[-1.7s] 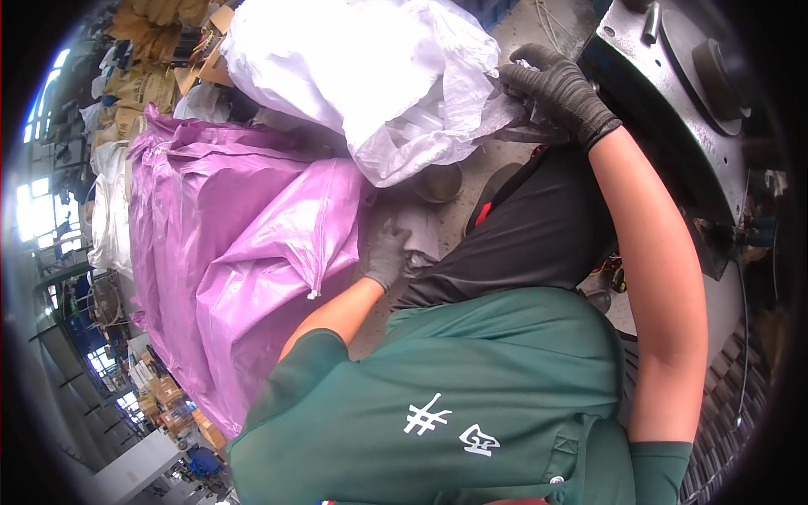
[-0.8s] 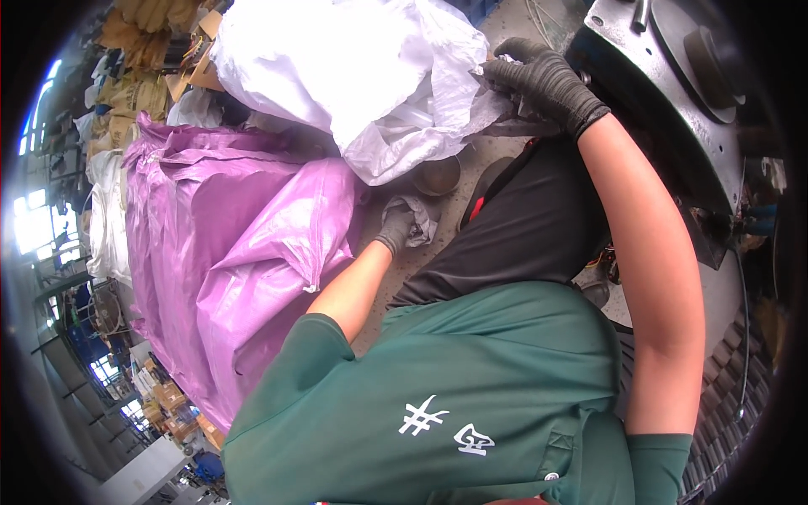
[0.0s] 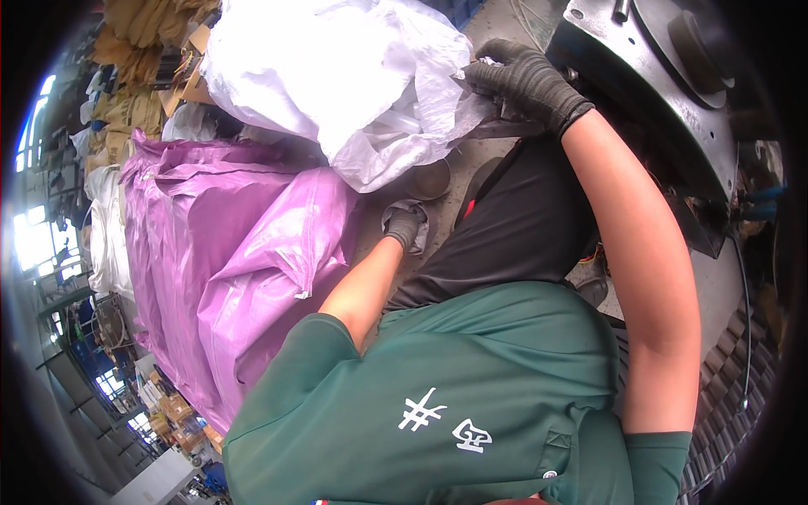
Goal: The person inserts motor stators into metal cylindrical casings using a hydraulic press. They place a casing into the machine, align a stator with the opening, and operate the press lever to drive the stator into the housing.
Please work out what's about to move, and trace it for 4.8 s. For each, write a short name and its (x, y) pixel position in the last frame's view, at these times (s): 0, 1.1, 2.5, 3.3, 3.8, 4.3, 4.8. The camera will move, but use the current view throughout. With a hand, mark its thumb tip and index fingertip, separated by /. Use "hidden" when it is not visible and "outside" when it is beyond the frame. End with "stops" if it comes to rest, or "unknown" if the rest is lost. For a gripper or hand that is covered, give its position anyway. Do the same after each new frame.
white woven sack: (343, 78) (362, 73) (326, 56) stops
purple woven sack: (227, 255) (227, 255) (227, 255) (213, 225) (215, 219) (187, 280) (187, 280)
bunch of crumpled grey wrapping paper: (500, 107) (514, 111) (475, 108) (484, 114) (485, 114) (524, 123) (561, 117)
grey wrapping paper sheet: (409, 223) (409, 227) (429, 143) hidden hidden hidden hidden
grey wrapping paper sheet: hidden hidden hidden (332, 185) (356, 161) (401, 121) (469, 82)
steel cylindrical casing: (404, 227) (385, 204) hidden (395, 194) stops
steel cylindrical casing: hidden hidden hidden (332, 185) (355, 165) (401, 130) (475, 90)
left hand: (410, 213)/(402, 206) (399, 203)/(398, 190) (405, 76)/(415, 66) (300, 184)/(293, 181) (344, 214)/(358, 203) (382, 119)/(377, 92) (442, 71)/(430, 55)
right hand: (470, 87)/(471, 64) (482, 81)/(485, 63) (463, 97)/(446, 76) (470, 56)/(473, 35) (478, 58)/(476, 52) (518, 64)/(494, 65) (577, 73)/(536, 48)

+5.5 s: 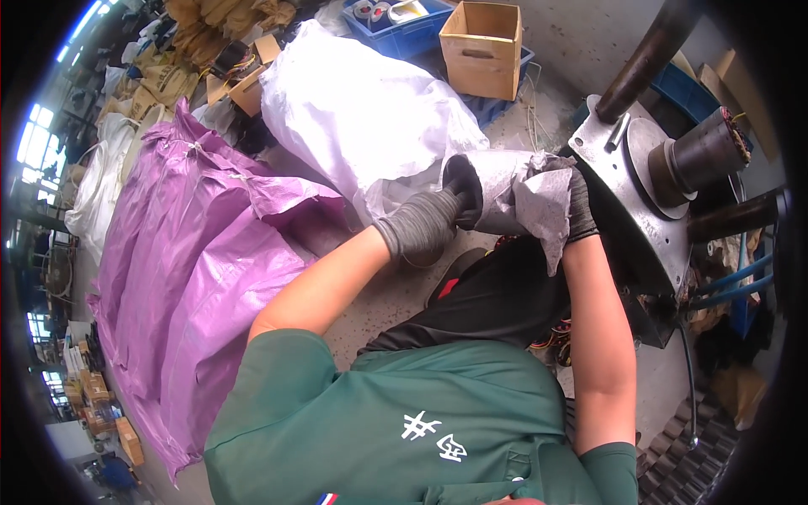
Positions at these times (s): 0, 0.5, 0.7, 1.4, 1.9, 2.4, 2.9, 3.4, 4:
white woven sack: (366, 114) (366, 114) (366, 114) (366, 114) (366, 114) (366, 114) (385, 119) (384, 109) (366, 104)
bunch of crumpled grey wrapping paper: (545, 202) (558, 206) (532, 219) (532, 195) (538, 205) (522, 211) (451, 211) (445, 174) (439, 137)
grey wrapping paper sheet: (495, 189) (466, 180) (474, 202) (408, 271) (399, 287) (474, 204) hidden hidden hidden
steel cylindrical casing: (486, 192) (485, 207) (471, 222) (403, 277) (397, 290) (397, 294) (397, 297) (397, 297) hidden
left hand: (448, 224)/(469, 207) (424, 190)/(413, 195) (435, 170)/(428, 161) (387, 299)/(408, 289) (374, 298)/(384, 292) (465, 187)/(471, 171) (431, 181)/(447, 172) (391, 108)/(391, 86) (430, 146)/(444, 129)
right hand: (532, 180)/(533, 171) (533, 176)/(523, 171) (520, 186)/(514, 176) (555, 161)/(551, 154) (547, 162)/(535, 155) (523, 169)/(514, 166) (500, 163)/(503, 156) (472, 136)/(501, 123) (479, 128)/(496, 116)

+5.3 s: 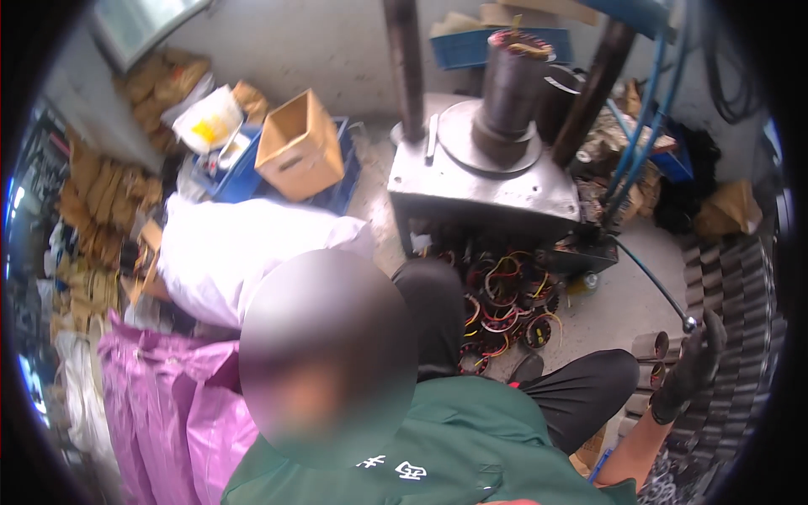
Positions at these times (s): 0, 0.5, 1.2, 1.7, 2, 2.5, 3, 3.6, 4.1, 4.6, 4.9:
steel cylindrical casing: hidden (368, 270) (463, 22) outside (536, 11) (543, 18) (540, 19) (532, 24) stops
blue press lever: (654, 280) (651, 257) (653, 215) (648, 221) (650, 226) (654, 232) (649, 244) (634, 271) (625, 295) stops
left hand: (343, 354)/(331, 342) (356, 284)/(347, 276) (400, 20)/(391, 27) outside outside outside outside (493, 60)/(473, 44) (490, 164)/(482, 132) (504, 162)/(493, 125) (506, 161)/(495, 125)
right hand: (692, 329)/(700, 314) (687, 267)/(703, 254) (699, 199)/(716, 193) (698, 201)/(711, 192) (699, 203)/(708, 192) (706, 214)/(701, 208) (698, 216)/(695, 213) (649, 323)/(646, 302) (618, 369)/(625, 364) (627, 361)/(633, 362) (631, 356)/(639, 359)

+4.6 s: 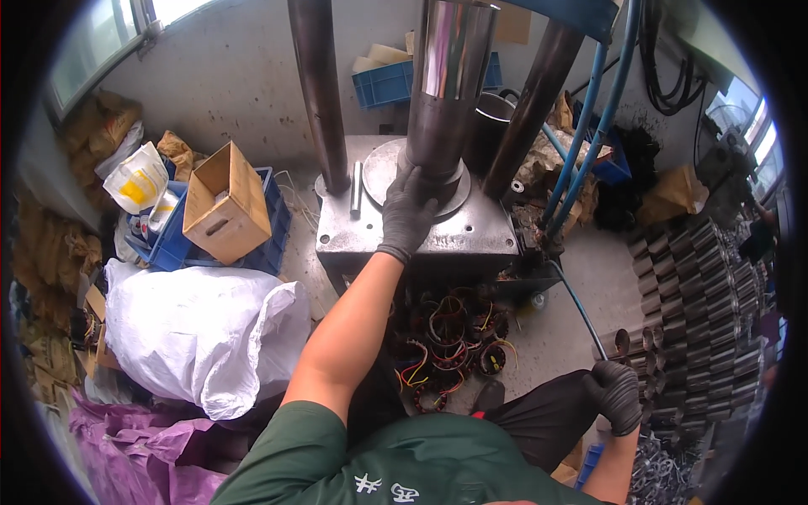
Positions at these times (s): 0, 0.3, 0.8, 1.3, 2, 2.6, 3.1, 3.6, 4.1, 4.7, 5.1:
blue press lever: (581, 311) (580, 308) (580, 305) (602, 253) (579, 296) (580, 306) (580, 301) (578, 309) (580, 308) (581, 300) (581, 298)
right hand: (588, 379)/(595, 377) (592, 374)/(600, 374) (599, 369)/(600, 361) (659, 219)/(656, 196) (606, 360)/(601, 350) (592, 379)/(597, 374) (600, 370)/(596, 355) (590, 384)/(592, 377) (595, 380)/(593, 372) (606, 367)/(597, 362) (609, 359)/(602, 351)

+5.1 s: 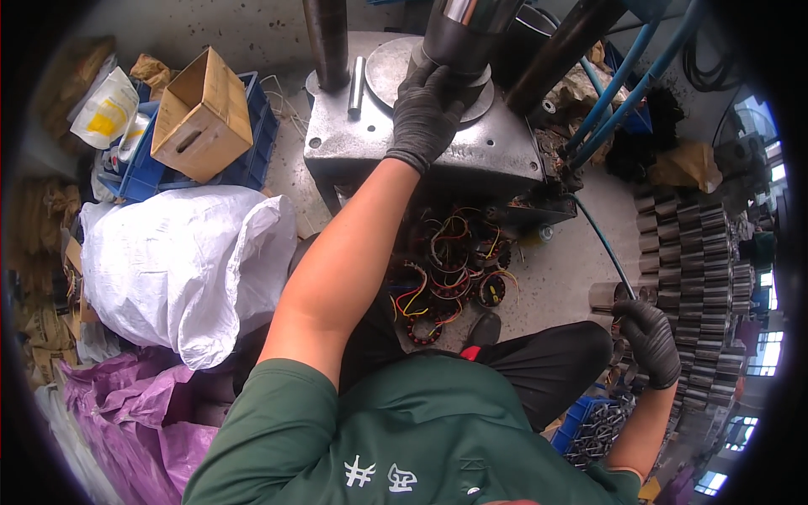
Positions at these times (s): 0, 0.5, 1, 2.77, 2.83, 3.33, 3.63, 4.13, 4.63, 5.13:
blue press lever: (606, 246) (605, 246) (606, 246) hidden hidden hidden hidden hidden hidden (645, 248)
left hand: (455, 105)/(444, 66) (455, 106)/(443, 66) (454, 106)/(442, 65) (336, 101)/(333, 85) (338, 104)/(334, 89) (397, 148)/(381, 124) (437, 182)/(445, 148) (455, 191)/(468, 157) (444, 170)/(465, 151) (481, 208)/(485, 205)
right hand: (626, 321)/(620, 310) (623, 325)/(615, 312) (623, 324)/(616, 311) (677, 192)/(674, 188) (674, 185)/(671, 173) (683, 190)/(676, 188) (677, 159)/(668, 142) (671, 156)/(665, 137) (666, 152)/(670, 146) (666, 253)/(667, 252)

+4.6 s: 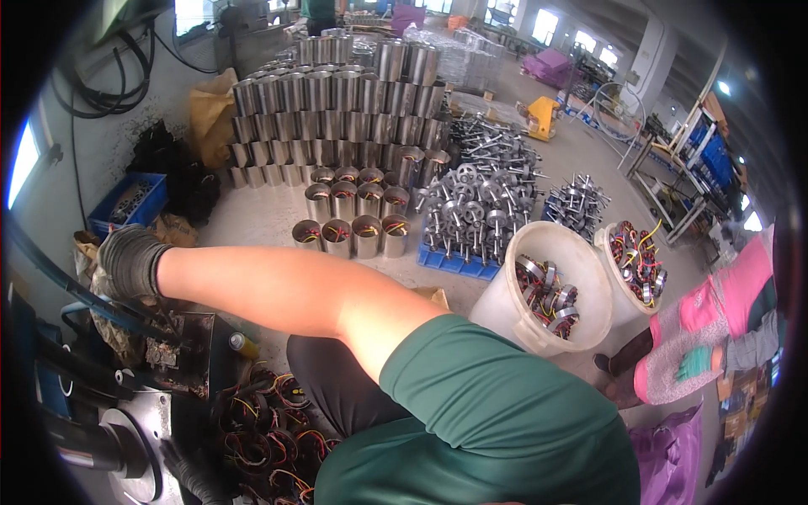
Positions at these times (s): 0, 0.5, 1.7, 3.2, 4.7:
blue press lever: hidden (182, 332) (141, 415) hidden (182, 344)
left hand: (191, 452)/(172, 436) (204, 447)/(201, 444) (148, 433)/(142, 428) (219, 440)/(206, 431) (185, 415)/(171, 410)
right hand: (109, 295)/(112, 267) (181, 304)/(185, 290) (130, 404)/(120, 393) (99, 282)/(99, 267) (205, 333)/(188, 315)

